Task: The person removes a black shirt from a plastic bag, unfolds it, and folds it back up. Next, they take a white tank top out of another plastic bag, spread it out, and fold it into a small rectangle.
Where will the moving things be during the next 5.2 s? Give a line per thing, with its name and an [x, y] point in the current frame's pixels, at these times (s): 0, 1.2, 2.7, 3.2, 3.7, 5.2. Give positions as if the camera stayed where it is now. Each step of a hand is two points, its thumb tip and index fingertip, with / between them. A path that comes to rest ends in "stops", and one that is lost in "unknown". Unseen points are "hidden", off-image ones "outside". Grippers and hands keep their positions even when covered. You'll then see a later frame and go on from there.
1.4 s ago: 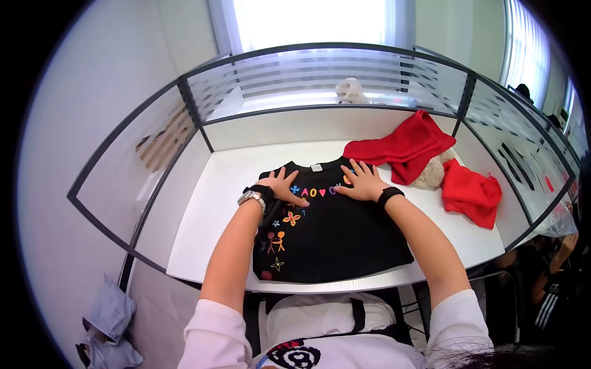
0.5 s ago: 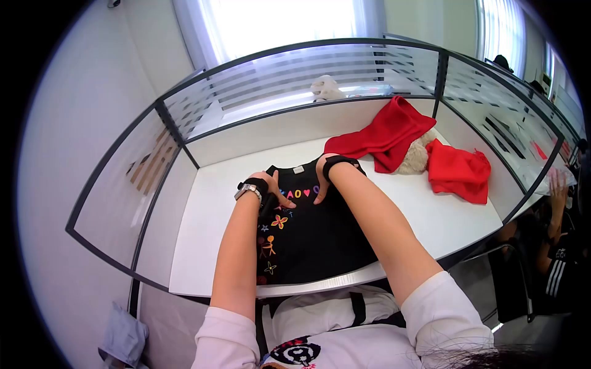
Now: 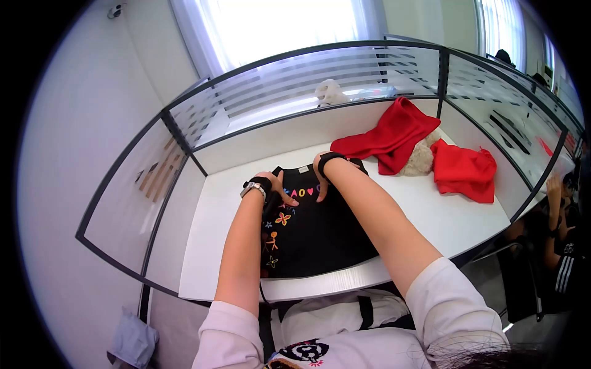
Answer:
black shirt with colorful print: [315, 226] [315, 224] [314, 224] [320, 217] [320, 216] [329, 266]
left hand: [297, 206]/[279, 171] [297, 205]/[279, 169] [297, 204]/[279, 170] [266, 197]/[257, 186] [287, 282]/[280, 257] [259, 326]/[259, 311]
right hand: [319, 204]/[331, 173] [306, 192]/[331, 171] [309, 200]/[330, 166] [339, 170]/[347, 159] [376, 275]/[374, 243] [433, 291]/[422, 277]

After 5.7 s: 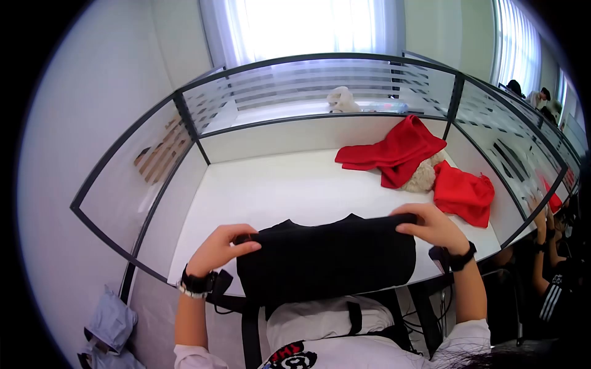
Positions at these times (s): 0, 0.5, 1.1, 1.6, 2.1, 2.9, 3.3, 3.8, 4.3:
black shirt with colorful print: [326, 258] [324, 250] [324, 245] [324, 257] [326, 269] [325, 274] [322, 266] [327, 264] [324, 248]
left hand: [259, 244]/[257, 238] [270, 228]/[267, 223] [287, 263]/[283, 233] [315, 301]/[290, 264] [302, 292]/[294, 270] [299, 299]/[297, 272] [281, 291]/[290, 267] [281, 245]/[292, 236] [291, 260]/[285, 236]
right hand: [397, 228]/[392, 216] [380, 221]/[379, 216] [378, 251]/[378, 226] [357, 301]/[360, 264] [357, 316]/[366, 280] [335, 264]/[337, 251] [340, 253]/[337, 205] [349, 234]/[346, 206] [332, 294]/[326, 251]

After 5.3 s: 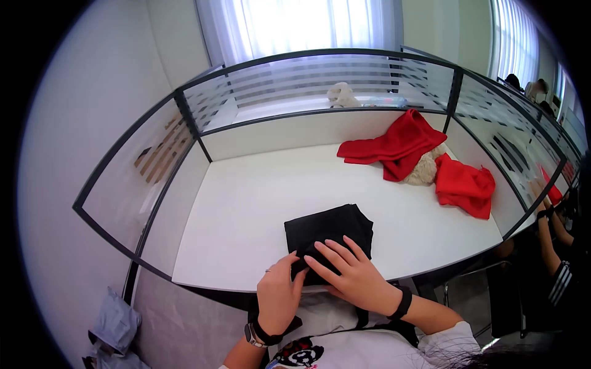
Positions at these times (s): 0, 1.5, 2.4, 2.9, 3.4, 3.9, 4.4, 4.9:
black shirt with colorful print: [330, 240] [326, 245] [323, 250] [327, 251] [330, 250] [326, 256] [342, 285] [346, 292]
left hand: [300, 265]/[294, 251] [295, 279]/[295, 275] [295, 284]/[298, 260] [310, 302]/[324, 274] [304, 295]/[316, 273] [318, 308]/[320, 285] [308, 311]/[318, 290] [301, 292]/[294, 276]
right hand: [330, 282]/[309, 255] [340, 274]/[318, 249] [353, 266]/[344, 249] [370, 273]/[352, 258] [326, 304]/[314, 270] [333, 287]/[322, 272] [369, 309]/[344, 295] [379, 284]/[374, 256]

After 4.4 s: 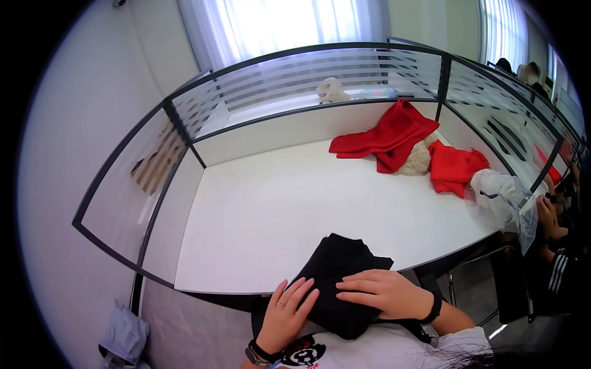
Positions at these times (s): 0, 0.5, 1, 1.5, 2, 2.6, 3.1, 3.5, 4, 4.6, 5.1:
black shirt with colorful print: [340, 281] [343, 288] [352, 258] [361, 268] [368, 277] [564, 256] [572, 223] hidden hidden hidden hidden
clear plastic bag with black zipper: [506, 203] [506, 203] [506, 203] [506, 203] [506, 203] [506, 203] [506, 203] [496, 207] [438, 196] [322, 215] [313, 229]
white tank top: [494, 190] [494, 190] [494, 190] [494, 190] [494, 190] [494, 190] [494, 190] [490, 194] [434, 178] [306, 215] [290, 234]
left hand: [308, 310]/[316, 288] [298, 291]/[290, 276] [326, 285]/[320, 264] [325, 300]/[321, 277] [308, 286]/[310, 277] [292, 272]/[298, 272] [295, 272]/[300, 272] [298, 275]/[302, 275] [306, 272]/[310, 263] [282, 231]/[274, 218] [299, 250]/[301, 229]
right hand: [368, 304]/[342, 291] [375, 279]/[369, 250] [379, 246]/[372, 229] [389, 279]/[387, 250] [400, 287]/[393, 253] [553, 272]/[570, 250] [564, 220]/[564, 227] [511, 216]/[517, 204] [460, 187]/[451, 166] [395, 212]/[389, 192] [297, 201]/[289, 194]

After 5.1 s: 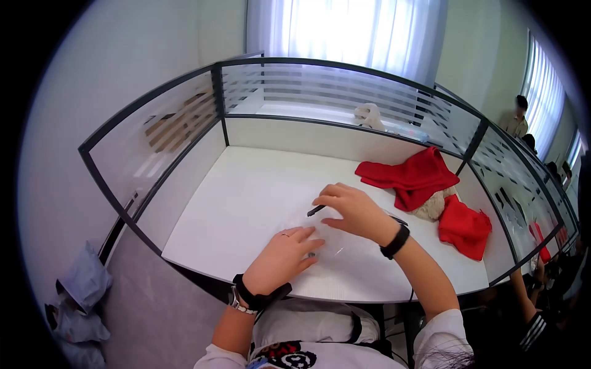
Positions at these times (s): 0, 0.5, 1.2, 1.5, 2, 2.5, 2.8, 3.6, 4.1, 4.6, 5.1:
clear plastic bag with black zipper: [332, 242] [281, 216] [320, 227] [328, 226] [340, 219] [348, 219] [348, 217] [340, 198] [335, 176] [350, 217] [328, 219]
white tank top: [309, 240] [259, 210] [301, 224] [310, 220] [323, 213] [330, 215] [331, 213] [321, 203] [314, 195] [342, 217] [330, 225]
left hand: [314, 258]/[321, 239] [210, 209]/[223, 205] [262, 233]/[260, 219] [296, 244]/[274, 224] [321, 230]/[292, 223] [323, 226]/[304, 211] [332, 246]/[327, 236] [270, 223]/[268, 221] [230, 210]/[232, 202] [321, 237]/[314, 211] [266, 205]/[257, 197]
right hand: [327, 211]/[322, 202] [348, 142]/[348, 143] [384, 158]/[388, 155] [395, 165]/[398, 171] [402, 158]/[401, 167] [406, 154]/[406, 165] [406, 157]/[406, 167] [414, 146]/[416, 158] [423, 145]/[424, 158] [417, 145]/[415, 162] [411, 157]/[406, 156]

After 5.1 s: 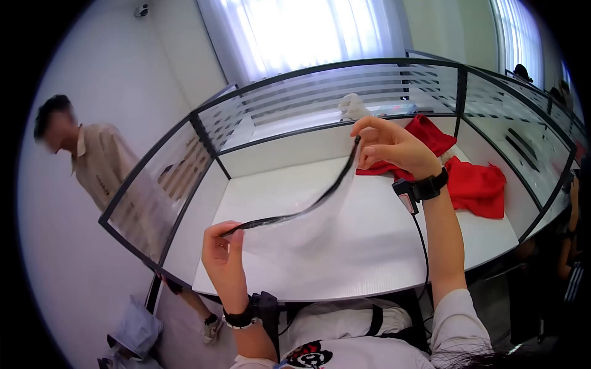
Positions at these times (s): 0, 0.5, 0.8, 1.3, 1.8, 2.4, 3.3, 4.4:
clear plastic bag with black zipper: [300, 226] [294, 212] [280, 227] [275, 238] [282, 234] [328, 194] [344, 244] [327, 209]
white tank top: [305, 231] [298, 221] [286, 228] [281, 237] [286, 241] [330, 228] [332, 229] [321, 194]
left hand: [243, 228]/[235, 223] [225, 222]/[220, 222] [233, 240]/[218, 224] [281, 257]/[271, 253] [247, 237]/[239, 235] [202, 229]/[202, 230] [276, 218]/[279, 229] [276, 237]/[272, 224]
right hand: [363, 142]/[360, 142] [348, 145]/[347, 144] [324, 177]/[324, 174] [287, 261]/[288, 256] [316, 183]/[320, 178] [395, 99]/[386, 105] [395, 232]/[386, 189] [340, 159]/[329, 144]

